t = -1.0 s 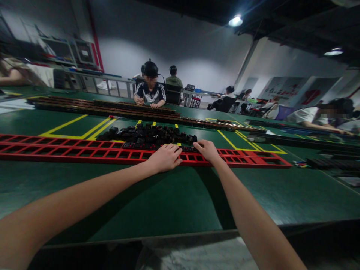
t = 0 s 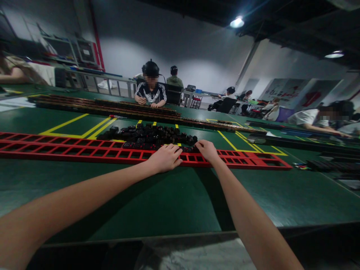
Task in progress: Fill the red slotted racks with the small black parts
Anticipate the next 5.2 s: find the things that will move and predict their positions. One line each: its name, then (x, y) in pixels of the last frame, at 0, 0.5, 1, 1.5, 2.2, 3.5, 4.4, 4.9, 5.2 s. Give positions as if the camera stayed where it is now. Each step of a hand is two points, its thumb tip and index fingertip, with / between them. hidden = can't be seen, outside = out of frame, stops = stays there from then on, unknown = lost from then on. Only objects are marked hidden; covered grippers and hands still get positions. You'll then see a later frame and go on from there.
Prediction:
small black plastic part: hidden hidden hidden hidden hidden (197, 140) (196, 144) (205, 140) (205, 140)
right hand: (196, 144)/(195, 148) (196, 144)/(195, 148) (196, 144)/(194, 146) (197, 144)/(194, 146) (196, 146)/(192, 145) (199, 128)/(201, 141) (192, 143)/(191, 146) (205, 138)/(206, 136) (205, 139)/(205, 137)

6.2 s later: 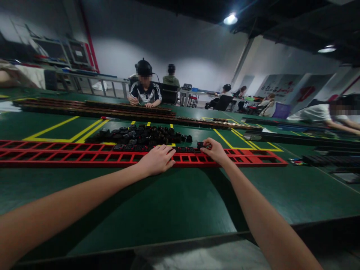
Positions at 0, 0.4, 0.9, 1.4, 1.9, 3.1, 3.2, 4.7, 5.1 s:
small black plastic part: (200, 145) (198, 147) (199, 147) (198, 148) (199, 147) (199, 148) (197, 148) (191, 149) (191, 149)
left hand: (176, 161)/(176, 152) (176, 161)/(176, 152) (176, 161)/(176, 151) (176, 161)/(176, 151) (176, 161)/(176, 151) (176, 161)/(176, 152) (176, 161)/(177, 152) (144, 159)/(150, 149) (142, 158)/(147, 148)
right hand: (202, 148)/(205, 146) (200, 151)/(202, 149) (200, 151)/(203, 149) (200, 151)/(202, 150) (200, 151)/(199, 147) (201, 151)/(199, 147) (201, 151)/(199, 147) (206, 148)/(202, 142) (180, 150)/(178, 142)

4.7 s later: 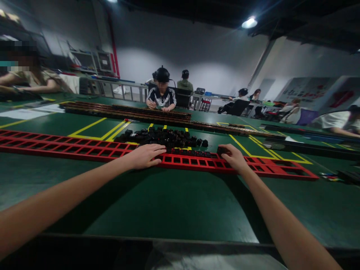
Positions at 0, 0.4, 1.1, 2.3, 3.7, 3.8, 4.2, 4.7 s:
left hand: (162, 161)/(167, 152) (161, 160)/(165, 150) (157, 165)/(163, 150) stops
right hand: (222, 154)/(218, 148) (197, 154)/(194, 146) (171, 159)/(167, 151) (169, 159)/(164, 153) (169, 159)/(165, 156) stops

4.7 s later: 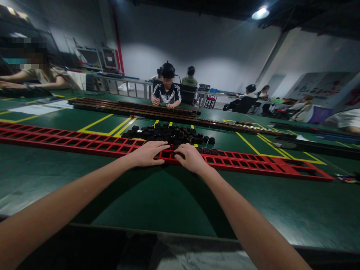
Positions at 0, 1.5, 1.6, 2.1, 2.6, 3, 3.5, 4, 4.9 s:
small black plastic part: hidden hidden hidden (194, 143) (193, 144) (193, 145) (193, 146) (193, 146) (193, 151)
right hand: (176, 155)/(173, 154) (188, 146)/(188, 142) (189, 146)/(188, 141) (192, 146)/(190, 138) (191, 147)/(189, 140) (189, 148)/(188, 139) (189, 149)/(189, 144) (189, 145)/(188, 143) (190, 153)/(188, 145)

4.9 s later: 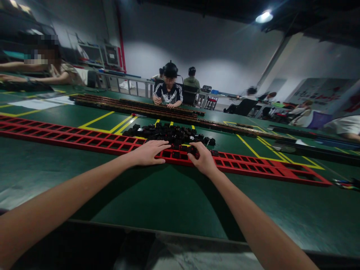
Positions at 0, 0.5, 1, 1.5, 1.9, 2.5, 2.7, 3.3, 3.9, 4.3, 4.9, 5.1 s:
right hand: (189, 153)/(188, 145) (187, 154)/(186, 144) (184, 156)/(184, 149) (183, 155)/(184, 150) (183, 155)/(183, 150) (184, 157)/(184, 150) (185, 157)/(184, 150) (185, 156)/(183, 154) (184, 158)/(182, 156) stops

